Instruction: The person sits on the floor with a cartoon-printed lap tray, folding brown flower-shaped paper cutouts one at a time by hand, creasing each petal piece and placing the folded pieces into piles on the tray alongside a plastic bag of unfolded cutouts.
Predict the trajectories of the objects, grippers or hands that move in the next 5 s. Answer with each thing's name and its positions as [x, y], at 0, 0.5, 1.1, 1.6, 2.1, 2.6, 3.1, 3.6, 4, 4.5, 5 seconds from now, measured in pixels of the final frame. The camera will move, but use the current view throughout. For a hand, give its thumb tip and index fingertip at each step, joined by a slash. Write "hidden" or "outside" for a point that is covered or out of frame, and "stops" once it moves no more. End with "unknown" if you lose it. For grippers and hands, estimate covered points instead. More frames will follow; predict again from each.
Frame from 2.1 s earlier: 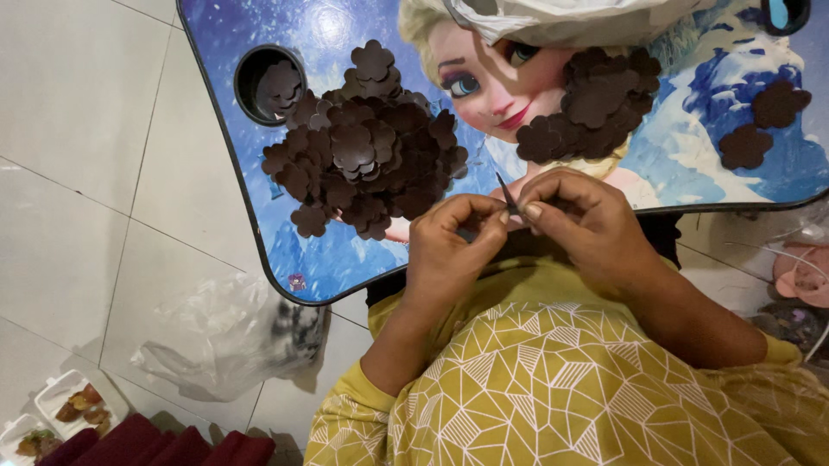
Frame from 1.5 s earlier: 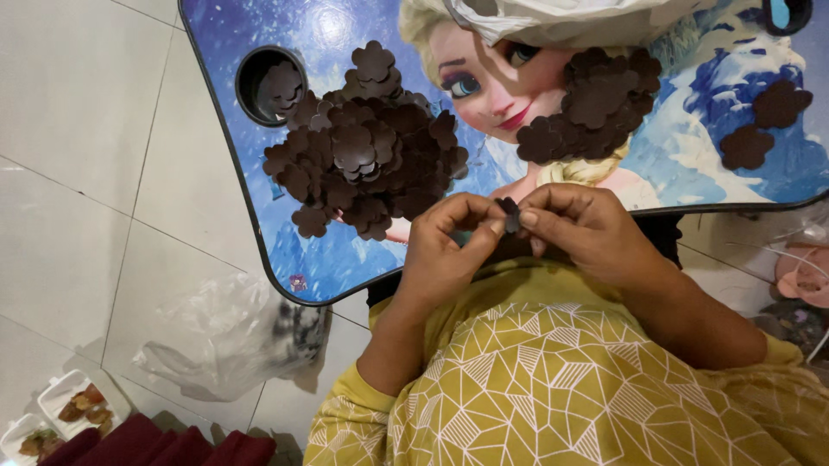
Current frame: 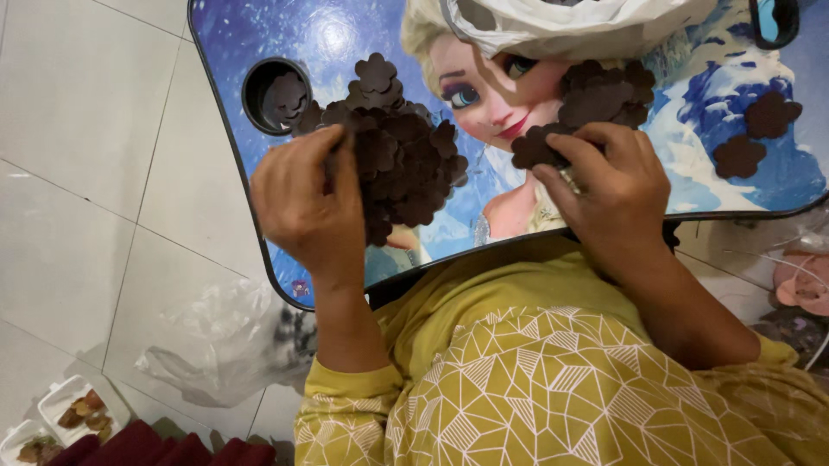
brown flower-shaped cutout: [345, 140] [362, 135] stops
brown flower-shaped cutout: [535, 148] [522, 187] [514, 193] [519, 195] [516, 198] [512, 200] [513, 190] [521, 191] [516, 195] [518, 195] [529, 216]
left hand: [344, 135]/[332, 130] [508, 216]/[500, 204] [495, 214]/[498, 212] [509, 224]/[512, 215] [514, 227]/[507, 217] [522, 224]/[511, 220] [509, 218]/[504, 210] [509, 217]/[503, 207] [511, 217]/[503, 211] [514, 221]/[508, 211] [516, 234]/[519, 226]
right hand: [543, 173]/[555, 145] [541, 201]/[553, 196] [549, 208]/[552, 197] [534, 217]/[535, 207] [530, 220]/[533, 207] [529, 216]/[533, 207] [522, 215]/[531, 204] [521, 213]/[532, 206] [521, 214]/[531, 203] [528, 218]/[538, 205] [536, 227]/[532, 224]

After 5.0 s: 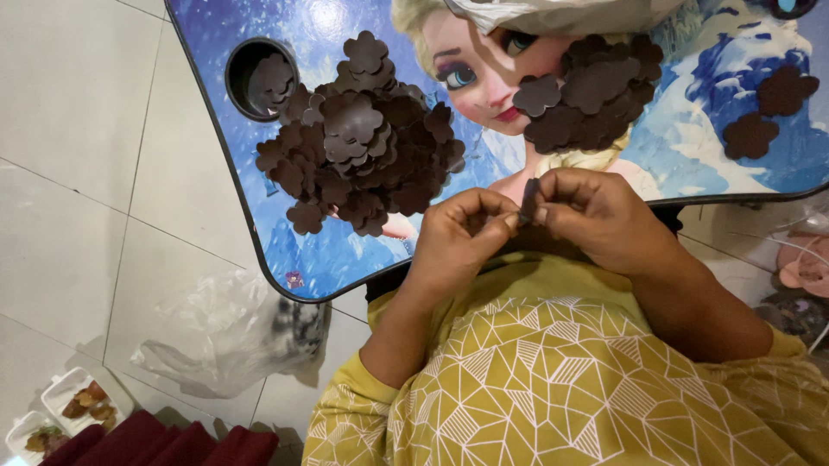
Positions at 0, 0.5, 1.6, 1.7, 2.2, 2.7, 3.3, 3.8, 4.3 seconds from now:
brown flower-shaped cutout: [528, 201] [530, 187] [527, 194] [527, 189] [526, 200] [521, 188] [343, 132] hidden hidden
left hand: [516, 220]/[518, 211] [518, 211]/[513, 201] [512, 209]/[509, 204] [509, 203]/[512, 194] [508, 204]/[512, 193] [494, 193]/[506, 176] [357, 157]/[341, 136] [416, 138]/[353, 100] [415, 139]/[360, 92]
right hand: [535, 213]/[532, 209] [537, 208]/[538, 205] [542, 178]/[527, 178] [548, 169]/[531, 171] [543, 189]/[543, 181] [548, 194]/[550, 181] [604, 126]/[603, 123] [660, 102]/[658, 100] [604, 129]/[614, 106]

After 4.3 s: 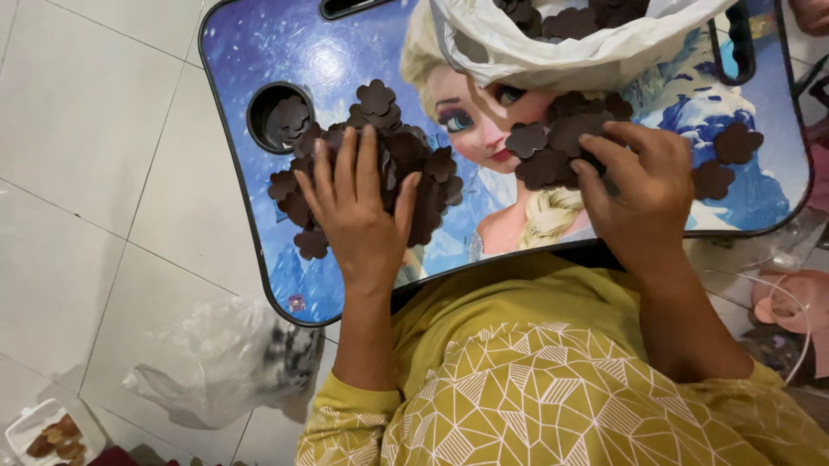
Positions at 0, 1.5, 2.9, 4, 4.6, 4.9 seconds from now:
brown flower-shaped cutout: [583, 133] [511, 239] [513, 234] [438, 221] hidden hidden
left hand: [414, 175]/[366, 131] [506, 231]/[499, 202] [498, 231]/[502, 216] [420, 228]/[417, 216] [349, 217]/[328, 208] [428, 227]/[412, 208]
right hand: [586, 171]/[594, 151] [525, 239]/[520, 234] [531, 234]/[525, 230] [528, 227]/[539, 208] [517, 168]/[527, 148] [521, 164]/[528, 158]

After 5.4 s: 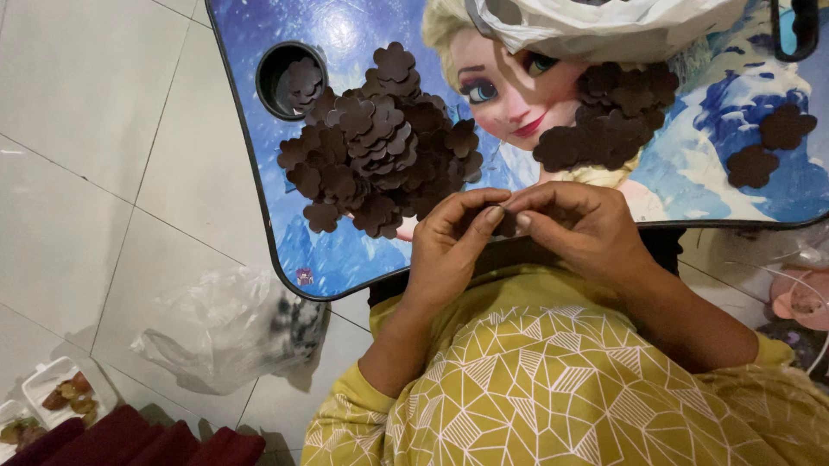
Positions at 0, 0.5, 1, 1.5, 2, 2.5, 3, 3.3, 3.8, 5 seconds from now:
brown flower-shaped cutout: [506, 220] [506, 221] [512, 206] [517, 198] [503, 201] [511, 196] [507, 202] [495, 199] [508, 206] hidden
left hand: [496, 213]/[504, 198] [499, 216]/[506, 197] [509, 217]/[499, 198] [505, 219]/[500, 207] [498, 226]/[498, 219] [506, 217]/[505, 199] [488, 205]/[491, 191] [470, 198]/[474, 189] [490, 210]/[500, 199] [463, 221]/[450, 198]
right hand: [526, 220]/[515, 210] [530, 225]/[519, 214] [526, 217]/[528, 212] [517, 216]/[529, 210] [526, 223]/[521, 207] [519, 218]/[522, 205] [548, 183]/[551, 178] [597, 149]/[597, 149] [531, 207]/[526, 201] [559, 183]/[575, 178]

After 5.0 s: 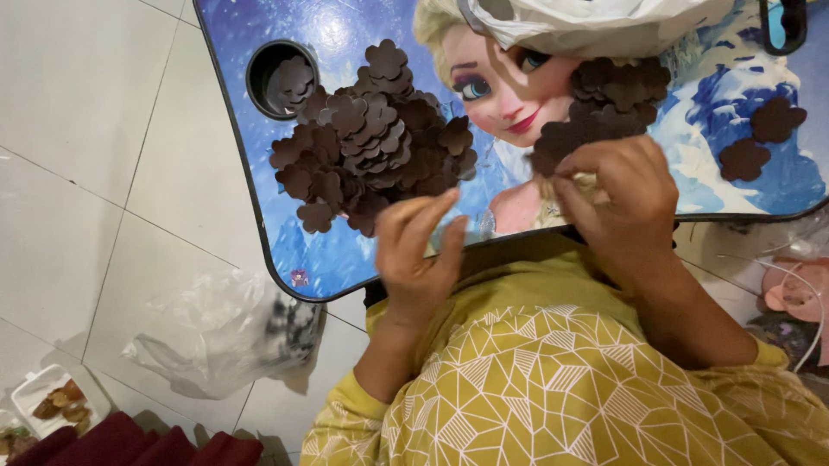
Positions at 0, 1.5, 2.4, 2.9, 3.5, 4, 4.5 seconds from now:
brown flower-shaped cutout: [549, 159] [503, 197] [502, 198] [500, 197] [504, 200] [516, 200] [498, 206]
left hand: [458, 219]/[445, 196] [496, 222]/[493, 210] [497, 225]/[494, 211] [498, 225]/[492, 215] [502, 228]/[499, 220] [507, 230]/[499, 216] [485, 216]/[481, 210]
right hand: [554, 180]/[570, 175] [515, 216]/[520, 204] [516, 220]/[517, 206] [517, 220]/[520, 209] [520, 223]/[528, 214] [522, 224]/[524, 214] [511, 246]/[513, 203]

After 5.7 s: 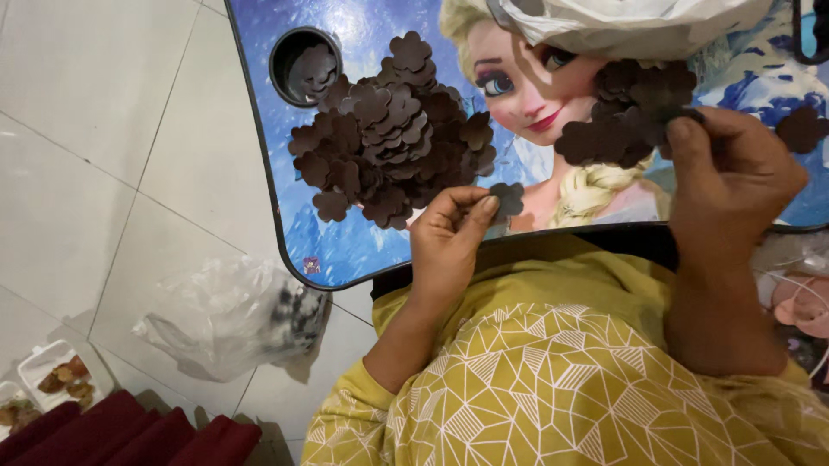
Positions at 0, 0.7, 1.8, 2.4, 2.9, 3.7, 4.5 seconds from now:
brown flower-shaped cutout: hidden hidden [571, 146] [563, 148] [517, 204] [511, 216] [519, 215]
left hand: [487, 204]/[489, 196] [507, 207]/[516, 189] [441, 207]/[450, 190] [513, 201]/[518, 184] [515, 211]/[513, 185] [502, 210]/[508, 186] [509, 211]/[500, 184]
right hand: [669, 129]/[670, 124] [538, 211]/[536, 192] [584, 165]/[600, 140] [567, 165]/[576, 132] [540, 210]/[536, 194] [534, 222]/[526, 216] [536, 222]/[530, 216]

